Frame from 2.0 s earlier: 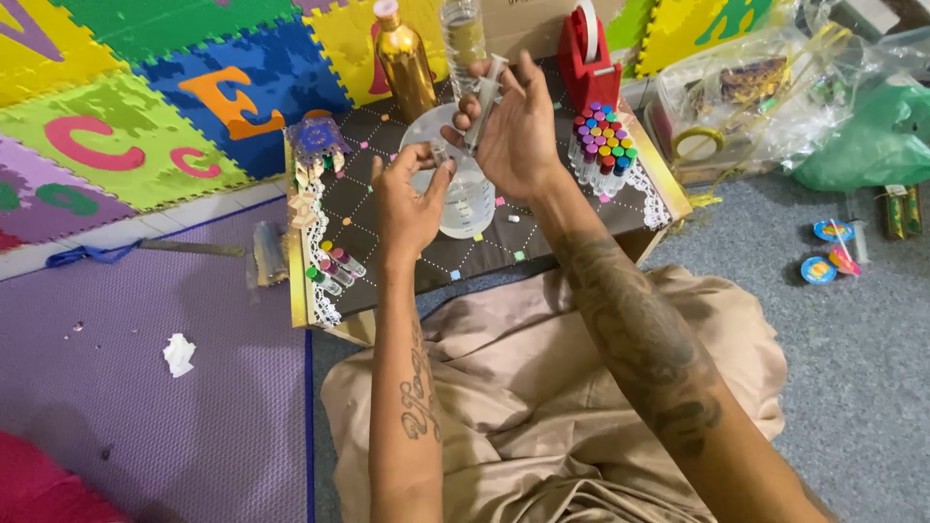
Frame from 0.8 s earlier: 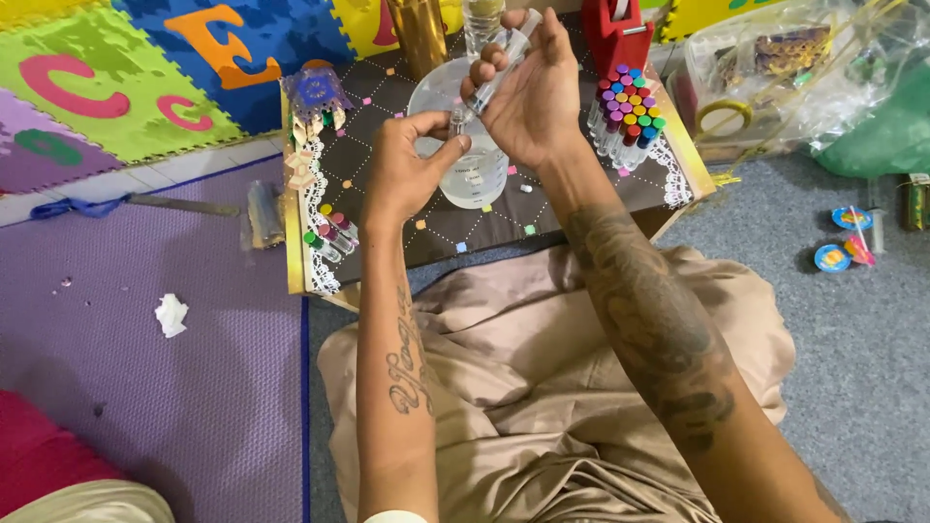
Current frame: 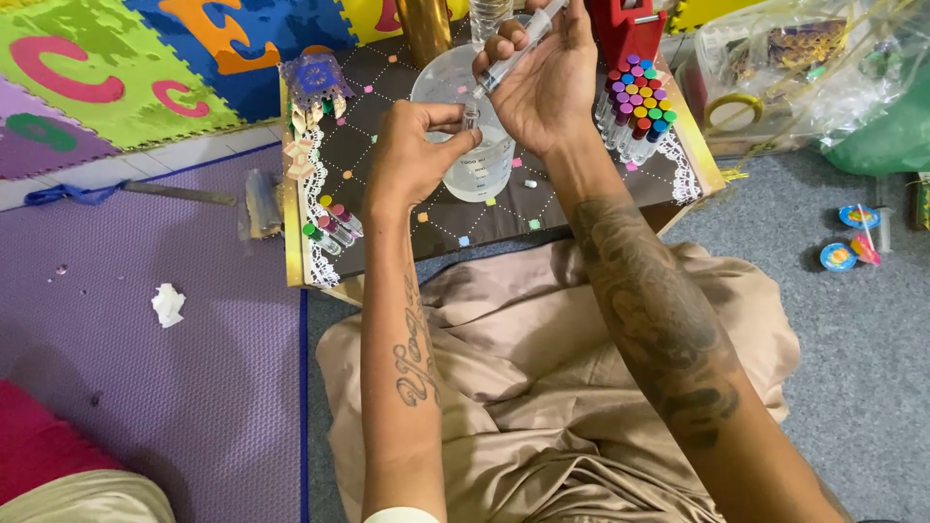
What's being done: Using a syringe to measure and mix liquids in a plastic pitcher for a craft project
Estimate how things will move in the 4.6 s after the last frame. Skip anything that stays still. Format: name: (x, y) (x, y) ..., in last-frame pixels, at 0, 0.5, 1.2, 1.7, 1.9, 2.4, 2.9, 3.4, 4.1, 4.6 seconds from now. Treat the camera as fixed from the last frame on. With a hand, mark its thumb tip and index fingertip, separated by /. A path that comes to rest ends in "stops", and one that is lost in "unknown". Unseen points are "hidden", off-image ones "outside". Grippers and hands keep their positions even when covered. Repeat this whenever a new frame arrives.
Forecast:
right hand: outside/(537, 16) outside/(525, 20) outside outside/(522, 18) stops

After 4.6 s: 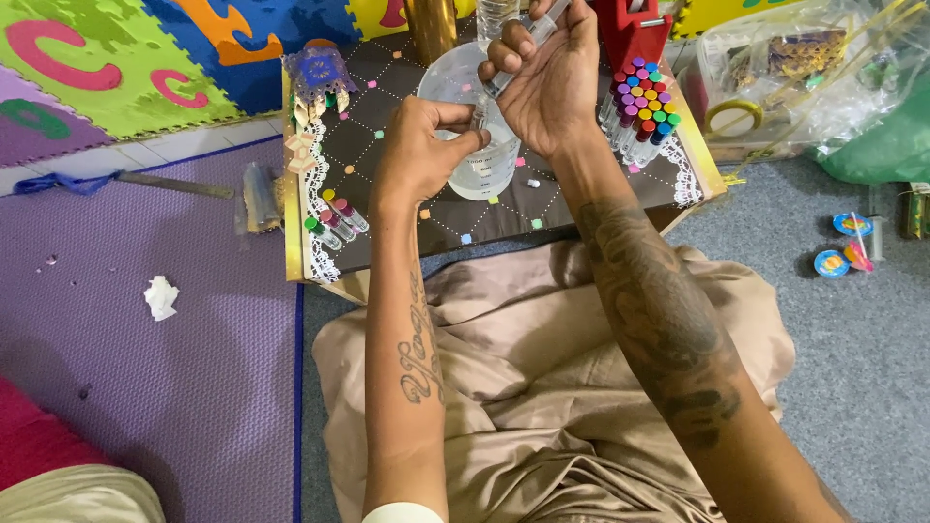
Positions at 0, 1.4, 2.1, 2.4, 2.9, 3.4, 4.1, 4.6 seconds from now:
small clear uncapped vial: (480, 118) (480, 118) (479, 118) (479, 119) (480, 119) (479, 118) (474, 112) (457, 104)
left hand: (489, 134)/(493, 132) (491, 136)/(493, 122) (491, 136)/(494, 125) (489, 136)/(492, 130) (492, 136)/(495, 126) (490, 137)/(493, 125) (487, 127)/(494, 125) (473, 118)/(484, 107)
right hand: outside/(538, 20) outside/(539, 21) outside/(538, 24) outside/(537, 23) outside/(538, 22) (564, 1)/(538, 23) (573, 13)/(545, 8) (521, 31)/(499, 32)

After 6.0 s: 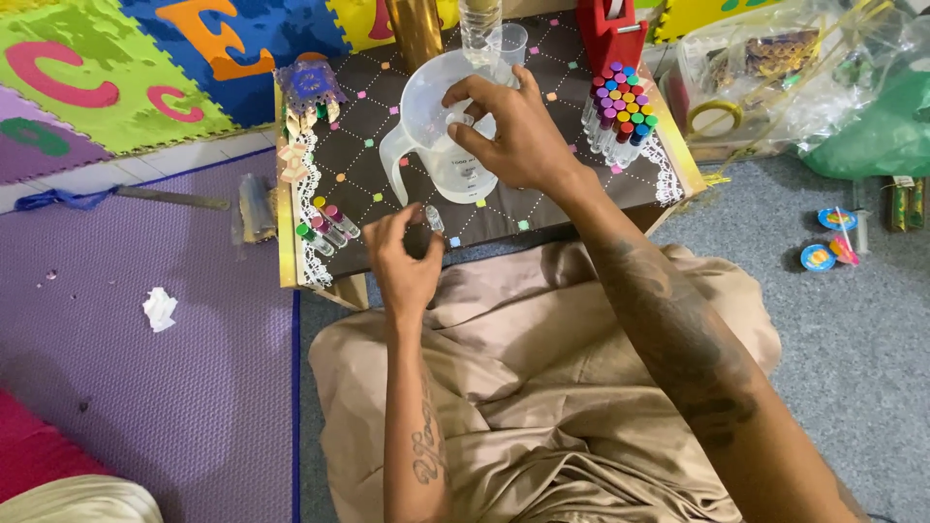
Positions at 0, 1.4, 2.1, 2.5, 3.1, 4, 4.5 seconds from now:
clear plastic syringe: (480, 125) (455, 130) hidden hidden hidden (453, 135) (452, 123)
left hand: (432, 235)/(420, 208) (448, 147)/(450, 130) (423, 150)/(450, 144) (430, 154)/(433, 146) (422, 150)/(441, 145) (437, 130)/(451, 107) (430, 99)/(442, 100)
right hand: (451, 128)/(446, 109) (466, 129)/(461, 118) (466, 125)/(469, 130) (467, 135)/(472, 137) (468, 130)/(469, 135) (444, 100)/(468, 106) (436, 87)/(470, 100)

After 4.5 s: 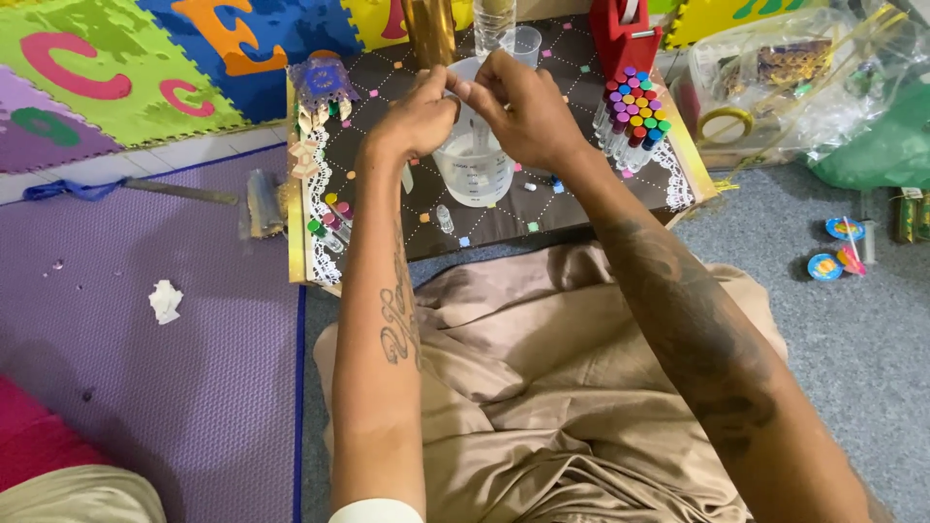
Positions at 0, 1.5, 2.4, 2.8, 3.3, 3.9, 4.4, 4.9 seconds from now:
clear plastic syringe: (471, 122) (505, 55) (513, 40) (515, 43) (505, 43) stops
small clear uncapped vial: (445, 219) (444, 218) (418, 101) (463, 120) (466, 120) stops
left hand: (449, 97)/(461, 99) (451, 227)/(440, 217) (436, 116)/(424, 99) (474, 134)/(466, 129) (479, 137)/(469, 126) stops
right hand: (457, 85)/(490, 99) (513, 19)/(510, 31) outside/(492, 3) outside/(508, 16) outside/(514, 14) outside/(516, 18) outside/(509, 16) outside/(510, 18)

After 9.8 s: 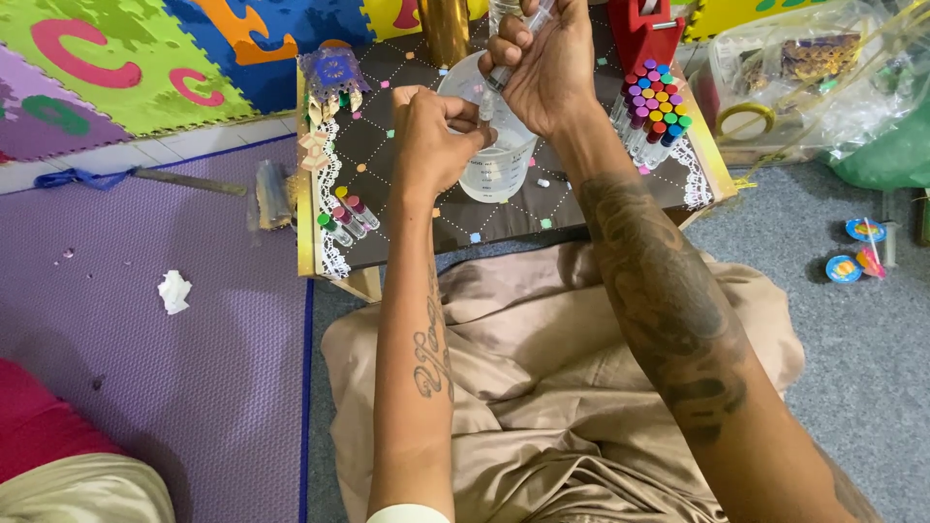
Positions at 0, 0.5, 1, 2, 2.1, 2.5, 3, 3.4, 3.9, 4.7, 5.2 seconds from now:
clear plastic syringe: (519, 41) (519, 43) (519, 43) (519, 44) (520, 44) (519, 44) (518, 44) (519, 44) (519, 44) (511, 38) (498, 22)
small clear uncapped vial: (485, 109) (486, 109) (486, 109) (486, 109) (486, 109) (486, 108) (486, 107) (485, 107) (486, 108) (480, 103) (422, 121)
left hand: (495, 134)/(484, 124) (495, 136)/(484, 125) (494, 135)/(484, 125) (498, 135)/(485, 124) (496, 137)/(486, 126) (495, 136)/(487, 127) (496, 135)/(486, 125) (495, 135)/(487, 126) (496, 137)/(484, 126) (490, 121)/(484, 118) (437, 136)/(420, 125)
right hand: outside/(533, 14) outside/(533, 15) outside/(532, 16) outside/(532, 15) outside/(531, 14) outside/(531, 17) outside/(532, 17) outside/(533, 17) outside/(536, 17) outside/(523, 13) (479, 29)/(510, 35)

